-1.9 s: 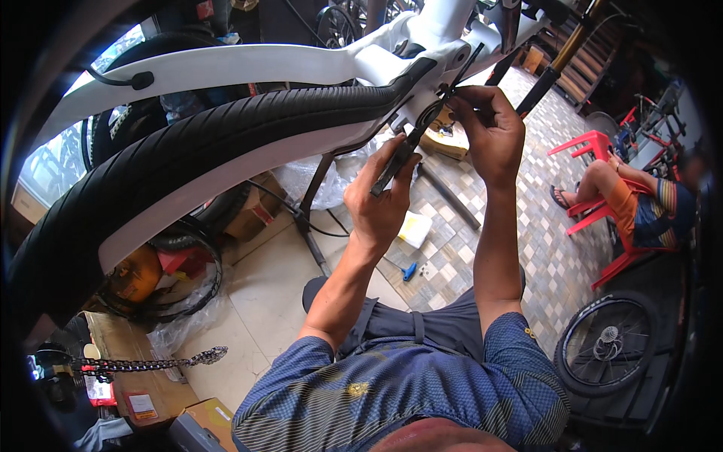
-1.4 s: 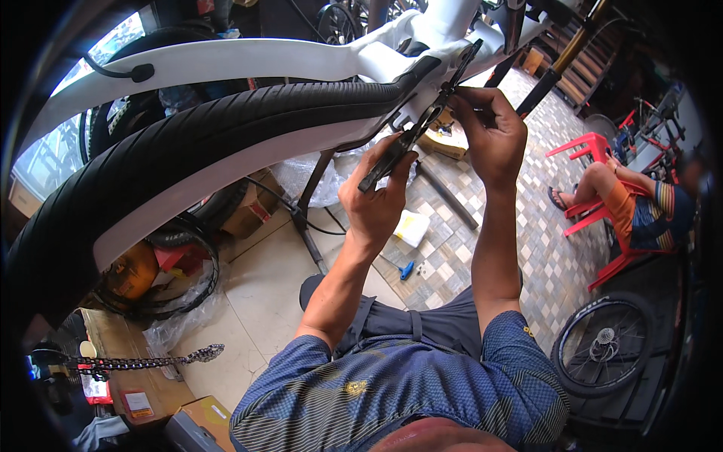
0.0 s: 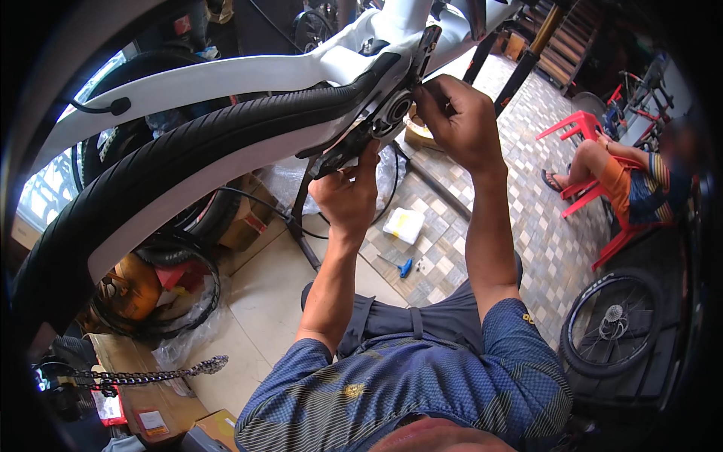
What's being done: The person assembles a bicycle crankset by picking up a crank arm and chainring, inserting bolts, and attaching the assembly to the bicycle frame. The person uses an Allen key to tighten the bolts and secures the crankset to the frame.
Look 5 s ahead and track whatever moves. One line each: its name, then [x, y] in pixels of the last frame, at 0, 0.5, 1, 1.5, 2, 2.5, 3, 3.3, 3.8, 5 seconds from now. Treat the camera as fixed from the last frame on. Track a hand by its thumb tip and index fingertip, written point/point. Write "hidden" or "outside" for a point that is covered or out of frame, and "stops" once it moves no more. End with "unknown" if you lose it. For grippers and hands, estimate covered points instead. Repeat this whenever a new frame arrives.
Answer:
black chain guide plate: [371, 122] [371, 123] [358, 122] [340, 133] hidden hidden hidden hidden hidden hidden
left hand: [370, 145]/[363, 135] [370, 141]/[362, 130] [353, 134]/[340, 123] [350, 137]/[344, 134] [312, 146]/[314, 133] [372, 192]/[354, 180] [389, 282]/[386, 282] [390, 297]/[388, 299] [392, 293]/[390, 295] [407, 258]/[402, 253]
right hand: [419, 90]/[424, 96] [421, 89]/[431, 84] [396, 89]/[408, 75] [396, 75]/[400, 86] [418, 220]/[421, 220] [418, 264]/[414, 261] [411, 254]/[410, 254] [423, 248]/[423, 250] [420, 273]/[422, 268] [410, 256]/[403, 254]

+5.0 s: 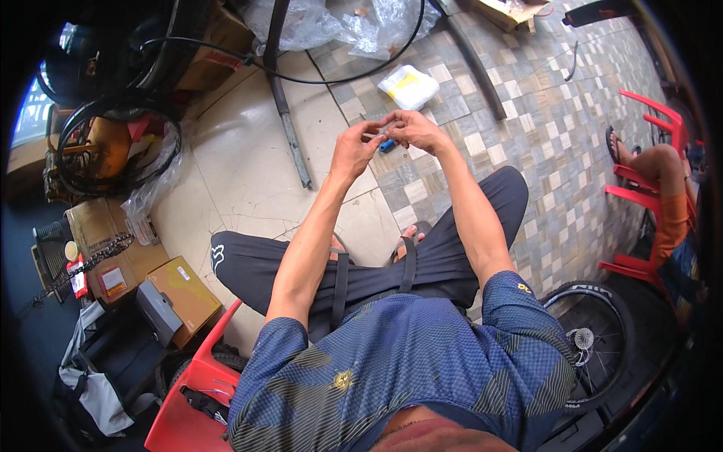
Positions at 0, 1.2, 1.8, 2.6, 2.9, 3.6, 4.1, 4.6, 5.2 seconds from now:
small metal bolt with washers: [383, 131] [374, 127] [375, 123] [387, 115] [394, 117] [398, 118] [395, 119] [399, 121] [400, 126]
left hand: [381, 135]/[378, 126] [373, 125]/[374, 119] [368, 127]/[363, 126] [382, 127]/[384, 114] [391, 127]/[391, 114] [390, 125]/[396, 111] [387, 128]/[392, 112] [393, 131]/[396, 118] [391, 135]/[394, 118]
right hand: [389, 133]/[383, 127] [416, 113]/[402, 112] [385, 132]/[381, 115] [396, 120]/[391, 113] [401, 118]/[398, 111] [405, 122]/[402, 112] [404, 122]/[401, 113] stops

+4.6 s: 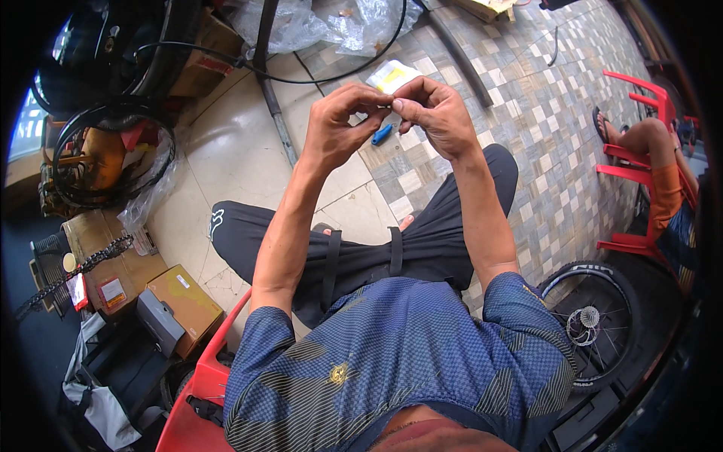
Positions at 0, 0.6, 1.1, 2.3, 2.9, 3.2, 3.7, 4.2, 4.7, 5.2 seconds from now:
small metal bolt with washers: [391, 103] [391, 108] [368, 98] [327, 152] [322, 155] [319, 156] [318, 155] [318, 156] [319, 157] [321, 150]
left hand: [385, 113]/[387, 100] [383, 116]/[385, 101] [365, 110]/[363, 95] [324, 155]/[325, 146] [319, 158]/[319, 151] [315, 159]/[315, 152] [314, 158]/[315, 151] [315, 160]/[316, 153] [316, 160]/[317, 153] [319, 153]/[320, 146]
right hand: [397, 105]/[394, 97] [395, 106]/[393, 100] [428, 80]/[413, 75] [406, 130]/[408, 125] [403, 126]/[404, 122] [399, 126]/[398, 121] [398, 131]/[400, 125] [399, 131]/[401, 128] [399, 138]/[401, 136] [400, 149]/[402, 147]

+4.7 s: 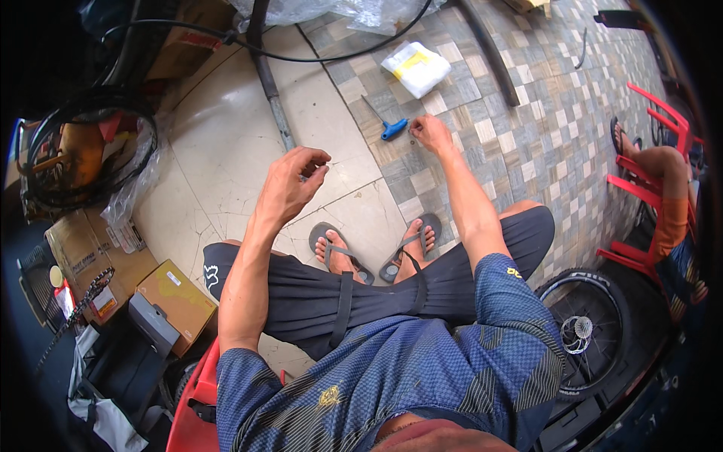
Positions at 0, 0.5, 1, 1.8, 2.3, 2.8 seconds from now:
small metal bolt with washers: [328, 164] [330, 157] [341, 136] [349, 127] [393, 98] [458, 120]
small metal washer: [412, 142] [411, 138] [399, 113] [359, 125] [403, 98] [460, 118]
left hand: [324, 168]/[324, 158] [328, 161]/[329, 151] [333, 141]/[338, 127] [331, 140]/[333, 115] [352, 94]/[376, 78] [429, 106]/[439, 86]
right hand: [412, 129]/[414, 127] [412, 143]/[414, 140] [382, 120]/[382, 114] [369, 138]/[364, 116] [422, 130]/[427, 106] [502, 134]/[508, 112]

